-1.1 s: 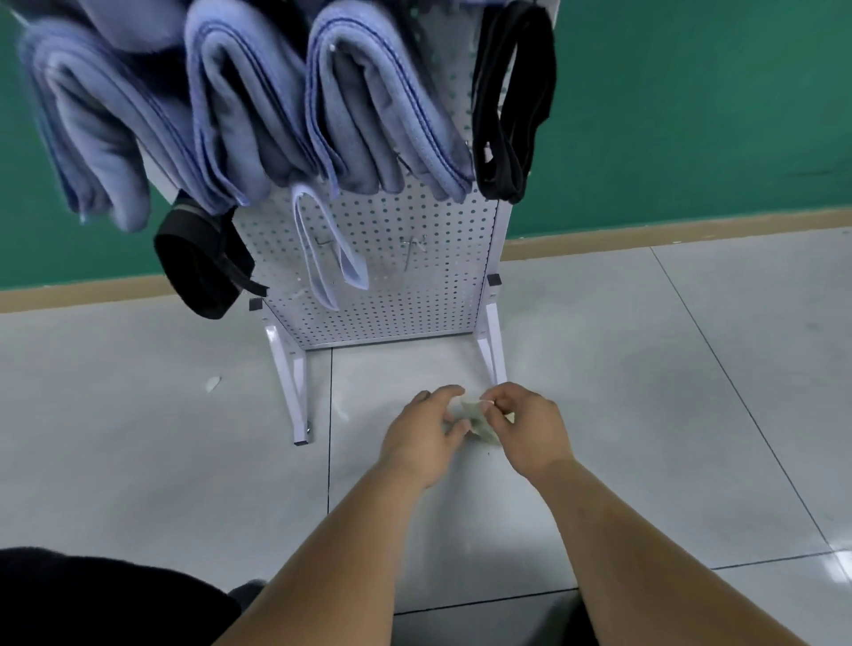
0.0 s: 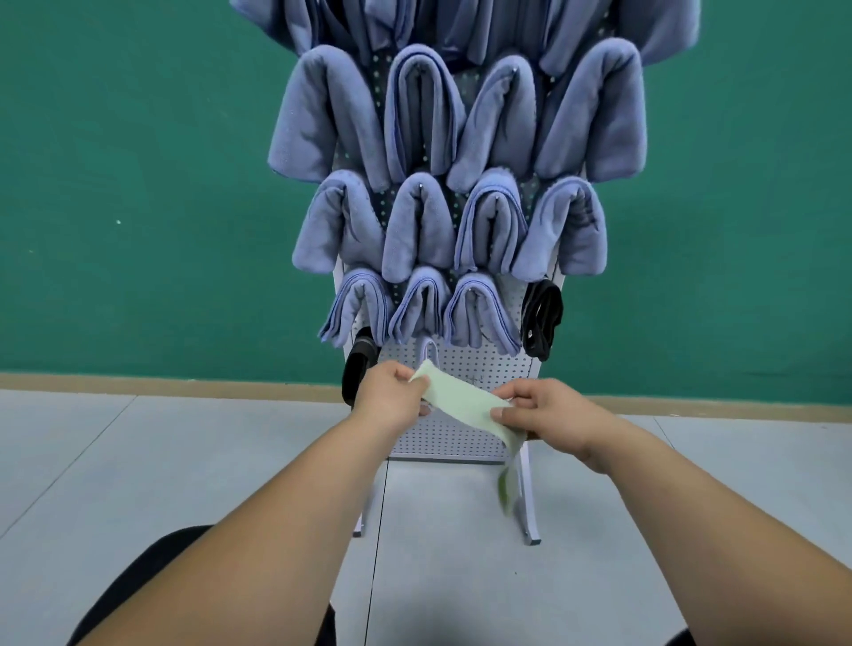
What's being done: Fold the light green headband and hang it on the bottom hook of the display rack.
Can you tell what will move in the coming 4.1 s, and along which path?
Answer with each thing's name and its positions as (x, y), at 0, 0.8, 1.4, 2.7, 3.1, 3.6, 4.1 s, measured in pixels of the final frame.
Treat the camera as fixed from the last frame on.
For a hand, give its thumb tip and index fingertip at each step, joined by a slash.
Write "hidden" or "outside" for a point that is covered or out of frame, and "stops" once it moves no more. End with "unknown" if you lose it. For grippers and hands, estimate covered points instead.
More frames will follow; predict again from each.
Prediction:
light green headband: (469, 402) (501, 442) (465, 393) (486, 338) (481, 343) (481, 344) (479, 353)
left hand: (421, 378)/(416, 381) (459, 408)/(460, 411) (446, 388)/(445, 394) (471, 340)/(478, 340) (467, 346)/(470, 332) (472, 346)/(474, 355) (472, 363)/(464, 366)
right hand: (492, 413)/(487, 408) (479, 403)/(477, 404) (483, 406)/(473, 405) (504, 341)/(494, 336) (496, 348)/(483, 338) (495, 354)/(489, 354) (488, 362)/(491, 363)

